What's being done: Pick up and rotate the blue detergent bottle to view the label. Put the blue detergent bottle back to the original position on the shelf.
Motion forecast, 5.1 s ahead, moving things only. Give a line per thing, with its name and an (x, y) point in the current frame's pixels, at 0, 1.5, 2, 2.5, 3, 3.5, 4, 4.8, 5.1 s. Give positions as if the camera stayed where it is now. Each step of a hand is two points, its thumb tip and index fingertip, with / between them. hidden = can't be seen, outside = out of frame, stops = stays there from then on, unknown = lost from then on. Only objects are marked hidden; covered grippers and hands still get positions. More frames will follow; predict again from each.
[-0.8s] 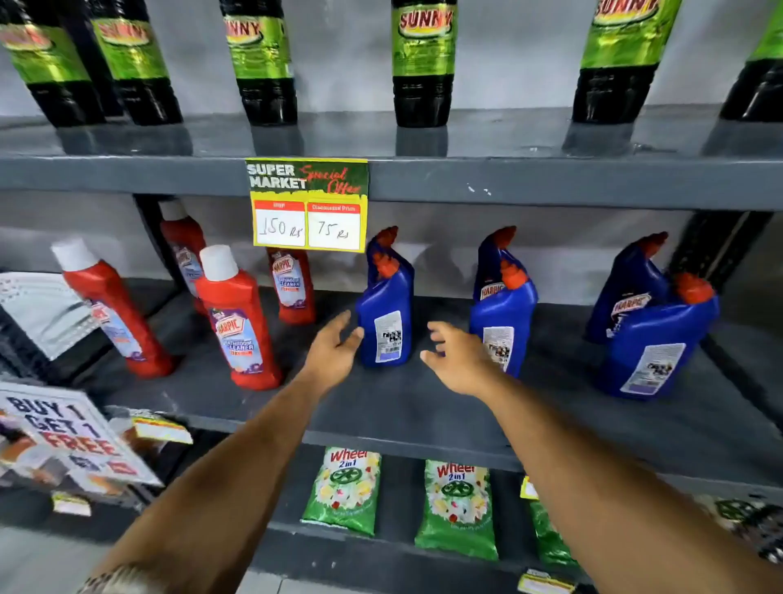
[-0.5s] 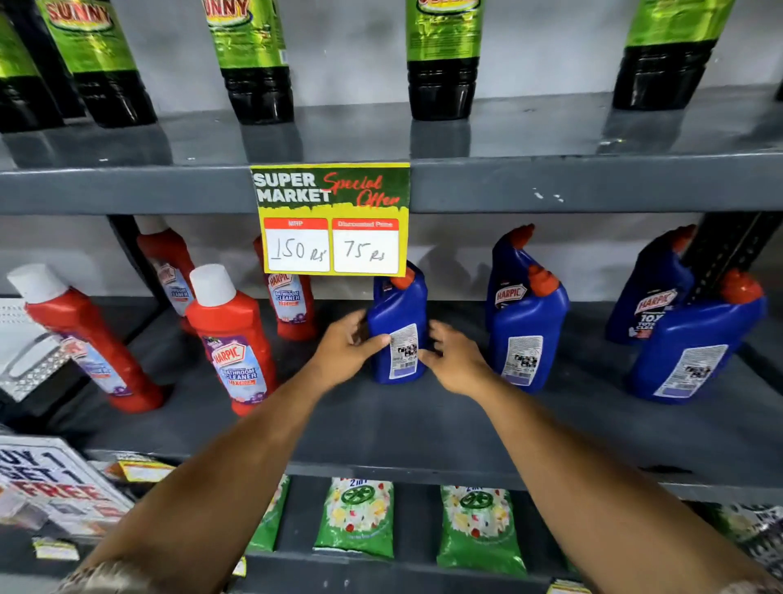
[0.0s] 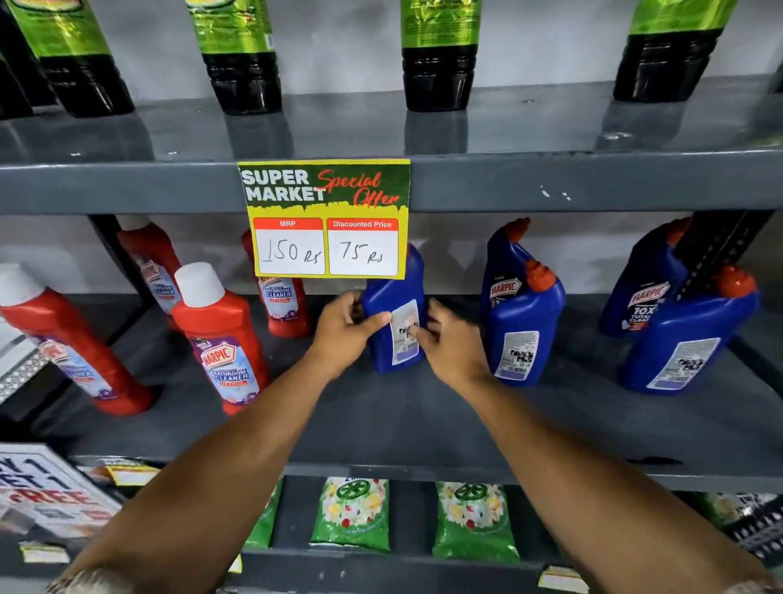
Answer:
blue Harpic bottle with red cap: (395, 312) (388, 338) (382, 333) stops
blue Harpic bottle with red cap: (525, 326) (525, 326) (525, 326) (524, 327) (526, 328) (546, 289) (543, 319) (531, 328) (531, 328)
left hand: (387, 317)/(377, 303) (400, 347)/(391, 320) (452, 361)/(418, 341) (530, 336)/(513, 311) (535, 336)/(514, 309) (571, 290)/(531, 281) (545, 317)/(540, 286) (549, 306)/(508, 298) (652, 351)/(625, 322)
right hand: (410, 331)/(417, 306) (397, 374)/(403, 333) (463, 388)/(460, 382) (541, 388)/(550, 355) (538, 372)/(548, 349) (503, 351)/(548, 309) (532, 368)/(539, 321) (574, 381)/(579, 352) (687, 396)/(677, 396)

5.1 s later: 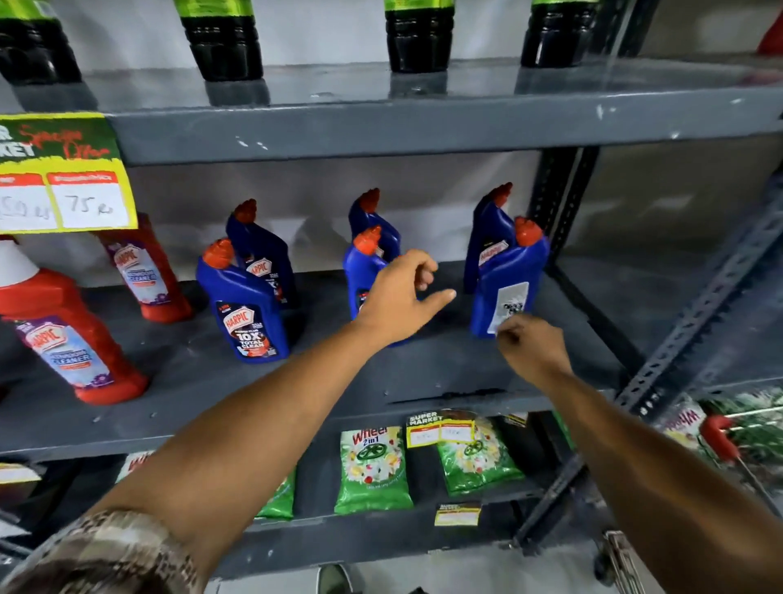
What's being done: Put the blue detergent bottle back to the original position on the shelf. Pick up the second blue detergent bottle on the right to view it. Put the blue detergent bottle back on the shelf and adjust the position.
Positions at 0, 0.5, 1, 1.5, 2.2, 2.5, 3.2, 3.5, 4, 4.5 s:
blue Harpic bottle with red cap: (368, 284) (368, 284) (368, 284) (368, 284) (368, 284) (368, 284) (368, 284) (368, 284) (378, 293) (381, 311)
blue Harpic bottle with red cap: (510, 282) (509, 281) (514, 247) (508, 251) (506, 283) (507, 284) (520, 303) stops
left hand: (456, 294)/(437, 272) (519, 295)/(498, 275) (527, 248)/(498, 239) (518, 255)/(485, 219) (514, 297)/(491, 278) (495, 312)/(486, 305) (496, 334)/(483, 318) (400, 341)/(401, 335) (358, 303)/(362, 297) (360, 319)/(364, 312)
right hand: (506, 335)/(502, 336) (511, 321)/(527, 303) (482, 309)/(537, 265) (497, 301)/(514, 269) (512, 320)/(516, 292) (516, 294)/(513, 290) (537, 322)/(538, 318) (482, 369)/(482, 369) (402, 302)/(402, 275) (405, 318)/(409, 295)

